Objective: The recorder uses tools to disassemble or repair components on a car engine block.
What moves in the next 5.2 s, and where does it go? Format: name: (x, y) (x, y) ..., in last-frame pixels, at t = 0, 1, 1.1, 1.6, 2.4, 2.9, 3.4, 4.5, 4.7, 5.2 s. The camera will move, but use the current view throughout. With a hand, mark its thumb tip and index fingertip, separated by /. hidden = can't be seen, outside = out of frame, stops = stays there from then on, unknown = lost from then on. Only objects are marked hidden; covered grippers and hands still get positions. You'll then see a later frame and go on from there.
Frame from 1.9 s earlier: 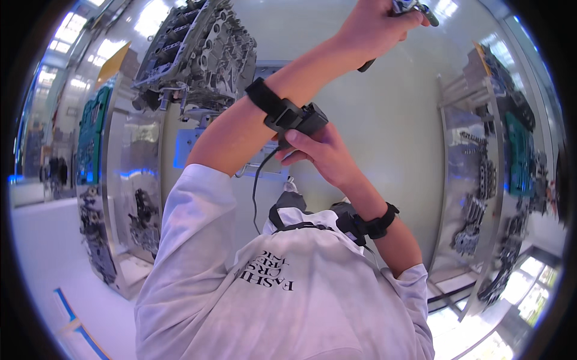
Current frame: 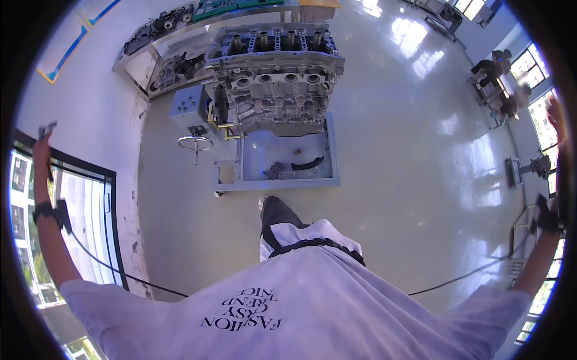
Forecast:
ratchet wrench with black grip and socket extension: (47, 144) (186, 125) (184, 126) (217, 123) (313, 150) (322, 143) (296, 106) (402, 207) (414, 200) (408, 127)
small chrome socket: hidden (239, 89) (242, 96) (274, 105) hidden hidden hidden hidden hidden hidden
left hand: (61, 137)/(63, 138) (192, 121)/(198, 124) (189, 123)/(195, 127) (224, 122)/(228, 127) (319, 155)/(314, 157) (282, 132)/(275, 122) (255, 95)/(236, 89) (300, 126)/(295, 123) (342, 134)/(336, 128) (382, 116)/(377, 108)
right hand: (508, 59)/(504, 57) (236, 95)/(238, 87) (239, 98)/(242, 87) (269, 108)/(274, 96) (325, 157)/(317, 159) (319, 139)/(323, 148) (295, 88)/(294, 101) (396, 202)/(398, 207) (410, 191)/(411, 198) (409, 125)/(410, 130)

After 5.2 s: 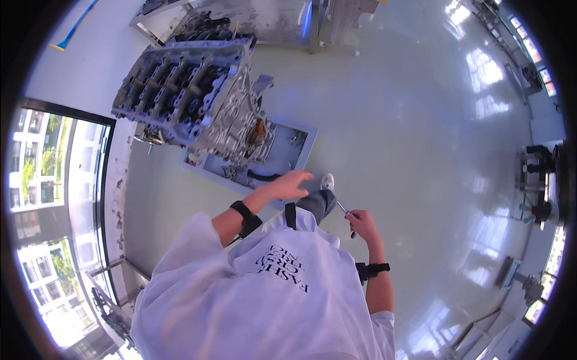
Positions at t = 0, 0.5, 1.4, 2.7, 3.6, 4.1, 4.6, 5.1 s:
ratchet wrench with black grip and socket extension: (348, 217) (355, 125) (307, 2) (183, 29) (181, 34) (178, 43) stops
left hand: (308, 193)/(312, 176) (349, 130)/(341, 131) (306, 6)/(299, 11) (195, 22)/(179, 28) (181, 34)/(182, 33) (175, 48)/(177, 42) (182, 41)/(181, 49) (183, 39)/(185, 46)
right hand: (349, 216)/(349, 221) (476, 83)/(465, 64) outside/(308, 3) (184, 27)/(191, 25) (189, 17)/(182, 29) (176, 38)/(181, 38) (172, 41)/(170, 43) (173, 42)/(171, 45)

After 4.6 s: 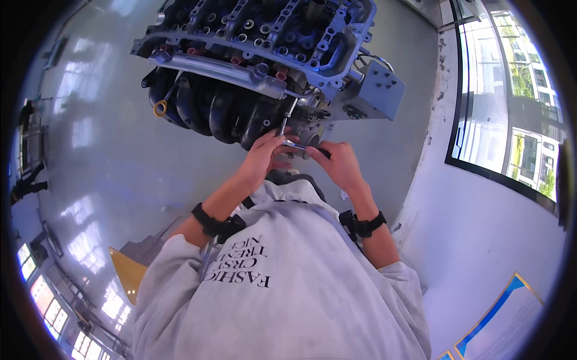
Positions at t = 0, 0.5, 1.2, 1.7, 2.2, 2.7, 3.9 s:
ratchet wrench with black grip and socket extension: (293, 145) (289, 146) (282, 142) (302, 146) (316, 153) (322, 145) (316, 144)
left hand: (281, 135)/(292, 131) (283, 145)/(286, 139) (272, 133)/(271, 128) (297, 145)/(308, 129) (305, 145)/(306, 136) (313, 147)/(308, 136) (307, 153)/(309, 143)
right hand: (310, 152)/(320, 158) (311, 152)/(319, 157) (303, 157)/(303, 165) (308, 157)/(307, 150) (305, 166)/(317, 151) (230, 203)/(244, 187) (328, 150)/(328, 151)

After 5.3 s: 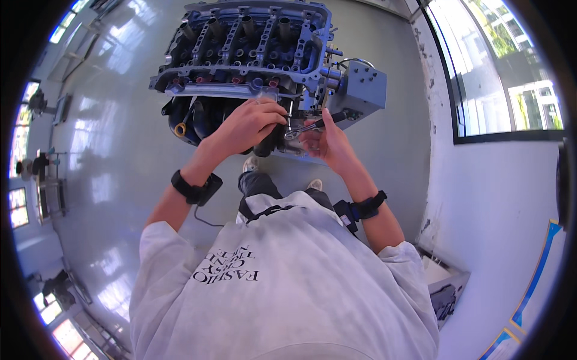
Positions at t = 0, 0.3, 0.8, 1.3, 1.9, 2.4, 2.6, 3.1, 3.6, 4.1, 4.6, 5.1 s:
ratchet wrench with black grip and socket extension: (308, 127) (301, 141) (267, 133) (313, 133) (321, 136) (278, 131) (308, 129) (306, 129) (316, 137) (317, 137) (309, 121) (282, 120)
left hand: (274, 125)/(281, 121) (291, 121)/(297, 126) (285, 121)/(290, 123) (285, 124)/(291, 127) (285, 130)/(290, 129) (283, 125)/(288, 124) (286, 128)/(291, 128) (287, 130)/(293, 129) (286, 125)/(291, 123) (288, 128)/(292, 125) (289, 122)/(294, 119) (287, 120)/(291, 120)
right hand: (323, 112)/(309, 125) (306, 136)/(300, 138) (269, 141)/(278, 135) (293, 136)/(296, 137) (298, 134)/(296, 137) (278, 135)/(282, 135) (296, 130)/(289, 132) (290, 130)/(285, 134) (304, 132)/(294, 133) (300, 134)/(293, 133) (289, 129)/(287, 133) (275, 130)/(277, 133)

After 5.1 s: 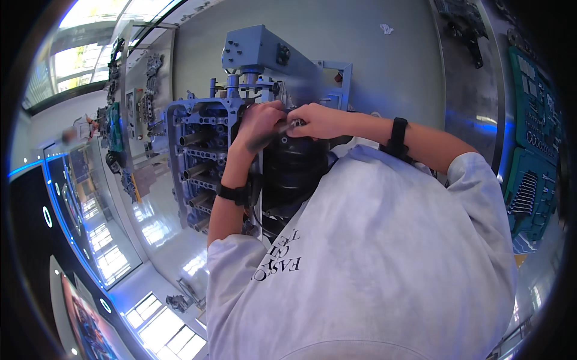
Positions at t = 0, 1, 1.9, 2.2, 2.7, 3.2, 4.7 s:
ratchet wrench with black grip and socket extension: (284, 129) (286, 141) (304, 139) (281, 99) (291, 91) (280, 111) (293, 137)
right hand: (294, 136)/(299, 133) (297, 135)/(298, 130) (305, 132)/(298, 132) (287, 121)/(293, 126) (290, 109)/(294, 119) (294, 123)/(296, 125) (302, 132)/(299, 125)

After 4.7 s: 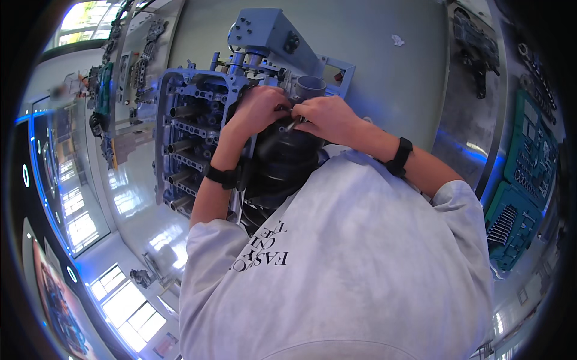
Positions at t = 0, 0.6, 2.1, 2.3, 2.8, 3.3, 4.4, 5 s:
ratchet wrench with black grip and socket extension: (289, 128) (285, 99) (296, 92) (294, 134) (299, 96) (294, 133) (292, 130) (292, 128)
right hand: (300, 125)/(299, 117) (297, 120)/(292, 116) (299, 117)/(298, 108) (301, 124)/(293, 111) (294, 118)/(317, 119) (304, 124)/(297, 117) (302, 126)/(298, 123) (303, 127)/(300, 122)

